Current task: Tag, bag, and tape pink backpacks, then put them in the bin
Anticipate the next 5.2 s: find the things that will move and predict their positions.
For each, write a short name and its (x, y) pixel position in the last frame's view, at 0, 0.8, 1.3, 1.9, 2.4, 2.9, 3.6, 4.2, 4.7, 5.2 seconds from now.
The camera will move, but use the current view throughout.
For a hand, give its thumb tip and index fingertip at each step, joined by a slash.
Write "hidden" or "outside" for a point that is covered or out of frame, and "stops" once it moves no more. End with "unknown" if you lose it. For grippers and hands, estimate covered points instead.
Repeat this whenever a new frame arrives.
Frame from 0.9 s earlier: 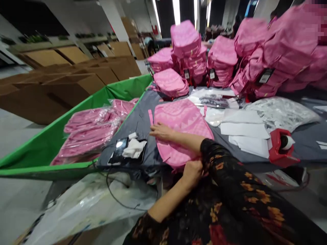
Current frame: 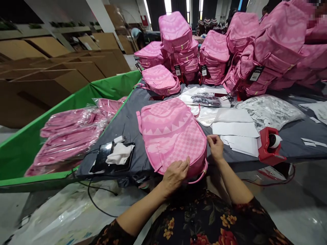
pink backpack: (173, 136) (167, 128) (171, 128) (170, 131) (171, 132) (168, 120) (162, 127) stops
translucent white wrapping sheet: hidden hidden hidden hidden hidden hidden (236, 143) (240, 144) (242, 141) (213, 171)
left hand: (182, 166)/(189, 160) (199, 167)/(199, 159) (207, 150)/(206, 151) (197, 168)/(196, 169) (202, 171)/(201, 174) unknown
right hand: (207, 137)/(206, 139) (200, 156)/(199, 151) unknown

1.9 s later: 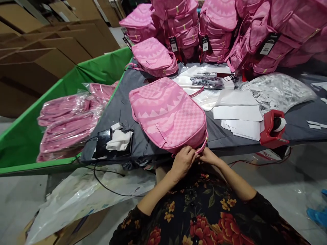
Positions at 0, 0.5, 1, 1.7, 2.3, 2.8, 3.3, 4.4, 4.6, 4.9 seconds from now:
pink backpack: (169, 116) (169, 117) (166, 103) (159, 111) (156, 110) stops
translucent white wrapping sheet: hidden hidden hidden (237, 128) (241, 129) (244, 126) (212, 156) (198, 155) (197, 150) (194, 153)
black hang tag with barcode: hidden hidden hidden (185, 155) (185, 155) (185, 155) (185, 155) (187, 165) (186, 160) (184, 153)
left hand: (196, 153)/(195, 153) (202, 155)/(200, 158) unknown
right hand: (192, 157)/(194, 158) (207, 129)/(208, 137) (148, 161)/(148, 152) (241, 127)/(243, 129) (241, 123)/(247, 128) (243, 119)/(244, 120) (213, 145)/(213, 142) (177, 139)/(188, 141) (174, 140)/(185, 140) (178, 142)/(183, 142)

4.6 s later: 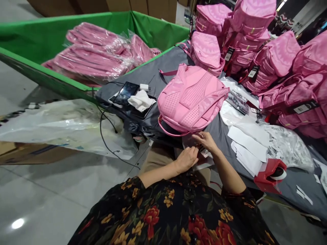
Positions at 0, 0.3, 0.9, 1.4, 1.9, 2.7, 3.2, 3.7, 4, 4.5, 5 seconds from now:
translucent white wrapping sheet: (202, 154) (200, 155) (202, 152) (193, 160) (193, 153) (190, 160) (194, 156) (196, 155) (196, 158) (196, 158) (195, 155)
black hang tag with barcode: (190, 157) (192, 150) hidden hidden hidden hidden hidden (193, 152) (192, 153) (192, 154) hidden
left hand: (198, 157)/(198, 151) (188, 142)/(185, 140) unknown
right hand: (192, 134)/(198, 139) (192, 138)/(195, 139) (198, 131)/(198, 133) (188, 138)/(187, 137) (194, 139)/(194, 136) (188, 139)/(189, 138) (193, 134)/(193, 137) (232, 151)/(233, 150) (284, 190)/(280, 194) (280, 190)/(278, 196) (212, 143)/(212, 147)

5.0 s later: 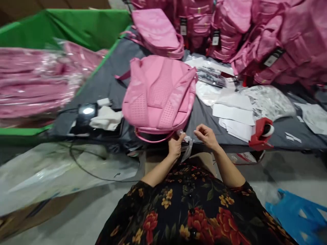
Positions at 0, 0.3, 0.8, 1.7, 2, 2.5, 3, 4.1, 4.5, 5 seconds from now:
pink backpack: (160, 95) (160, 95) (160, 95) (160, 95) (160, 95) (176, 120) (176, 123) (177, 128) (178, 125) (175, 124)
translucent white wrapping sheet: (186, 147) (184, 149) (184, 145) (185, 149) (183, 154) (201, 162) hidden hidden hidden hidden
left hand: (185, 133)/(181, 132) (184, 133)/(181, 130) (178, 132)/(177, 129) (179, 130)/(177, 129) (176, 151)/(176, 148) (135, 101)/(133, 100) (134, 65)/(128, 70) (129, 83)/(133, 87) (122, 80)/(125, 86) (129, 48)/(124, 61)
right hand: (195, 131)/(199, 134) (180, 130)/(183, 133) (182, 130)/(184, 132) (175, 131)/(184, 135) (184, 140)/(192, 142) (205, 136)/(207, 134) (166, 96)/(168, 97) (136, 87)/(140, 93) (136, 85)/(138, 88) (146, 81)/(145, 83)

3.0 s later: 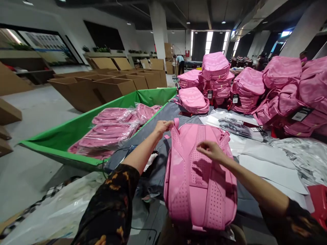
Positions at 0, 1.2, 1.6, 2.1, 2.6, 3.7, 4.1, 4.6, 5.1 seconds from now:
left hand: (175, 123)/(170, 126) (167, 131)/(169, 135) (163, 130)/(164, 134) (177, 118)/(171, 124) (195, 131)/(190, 132) (227, 136)/(227, 132) (202, 110)/(202, 113) (223, 141)/(224, 141) (224, 139)/(222, 138)
right hand: (195, 148)/(196, 148) (172, 136)/(174, 140) (172, 135)/(172, 136) (180, 134)/(179, 135) (209, 152)/(210, 155) (229, 135)/(231, 137) (232, 135)/(233, 139) (225, 135)/(228, 135) (240, 130)/(243, 130)

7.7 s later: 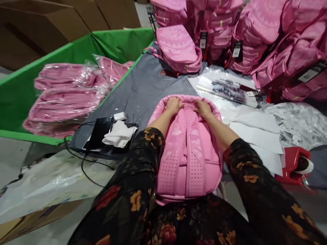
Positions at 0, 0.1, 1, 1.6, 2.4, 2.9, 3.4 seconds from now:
pink backpack: (188, 148) (189, 160) (187, 152) (189, 150) (184, 140) (181, 128) (182, 127)
left hand: (185, 106)/(181, 108) (184, 107)/(181, 108) (196, 125)/(193, 114) (197, 122)/(194, 113) unknown
right hand: (194, 113)/(193, 108) (194, 113)/(194, 108) (201, 104)/(198, 99) (171, 99)/(169, 95) (175, 120)/(171, 115) (186, 129)/(181, 122) (181, 168)/(178, 166)

